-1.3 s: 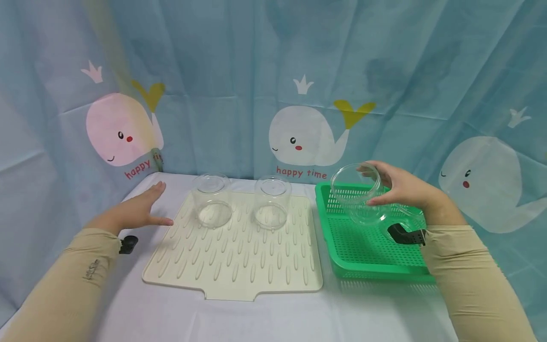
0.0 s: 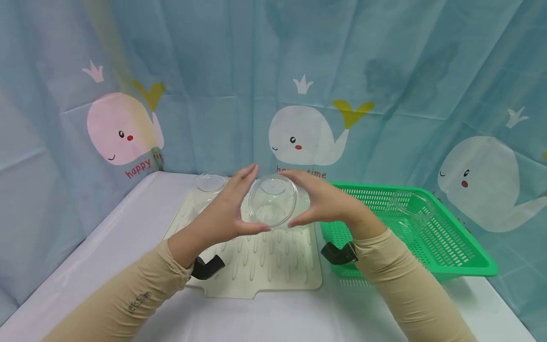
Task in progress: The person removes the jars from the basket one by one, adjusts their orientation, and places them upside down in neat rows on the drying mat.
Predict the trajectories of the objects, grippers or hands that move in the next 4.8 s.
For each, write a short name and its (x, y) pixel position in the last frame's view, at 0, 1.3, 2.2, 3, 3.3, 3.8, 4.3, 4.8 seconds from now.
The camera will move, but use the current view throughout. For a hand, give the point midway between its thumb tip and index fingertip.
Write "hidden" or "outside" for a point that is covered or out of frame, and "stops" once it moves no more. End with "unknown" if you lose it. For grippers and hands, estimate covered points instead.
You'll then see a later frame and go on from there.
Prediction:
clear plastic jar: (276, 200) (272, 184) (265, 183) (267, 184) (257, 186) (232, 204) (217, 228) (212, 235)
left hand: (258, 197) (242, 184) (236, 184) (216, 186) (188, 175) (172, 194) (176, 213) (179, 221)
right hand: (277, 201) (294, 171) (291, 175) (285, 176) (274, 180) (246, 198) (223, 216) (211, 223)

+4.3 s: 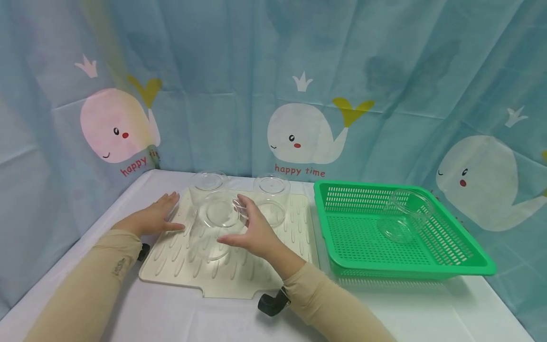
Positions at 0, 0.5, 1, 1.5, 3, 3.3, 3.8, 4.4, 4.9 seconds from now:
clear plastic jar: (215, 227) (210, 235) (205, 239) stops
clear plastic jar: (403, 217) (403, 217) (403, 217) (403, 217) (403, 217) (403, 217) (395, 216) (366, 215) (352, 219)
right hand: (221, 216) (209, 223) (204, 225) (229, 196) (399, 176) (409, 185) (404, 195) (373, 208) (359, 210)

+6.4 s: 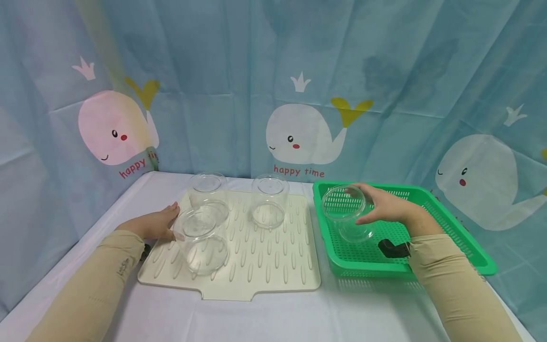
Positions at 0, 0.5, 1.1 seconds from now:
clear plastic jar: (350, 214) (352, 199) (338, 187)
left hand: (173, 224) (165, 209) (159, 172)
right hand: (347, 205) (351, 192) (338, 182)

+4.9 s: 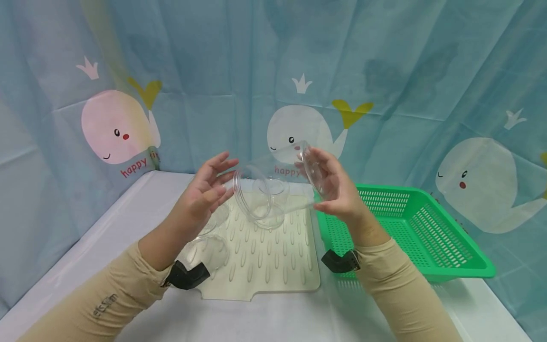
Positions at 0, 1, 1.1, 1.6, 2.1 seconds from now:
clear plastic jar: (279, 184) (276, 206) (275, 209) (272, 230) (270, 236)
left hand: (223, 169) (168, 190) (168, 195) (171, 219) (170, 224)
right hand: (305, 175) (284, 197) (283, 199) (276, 212) (271, 224)

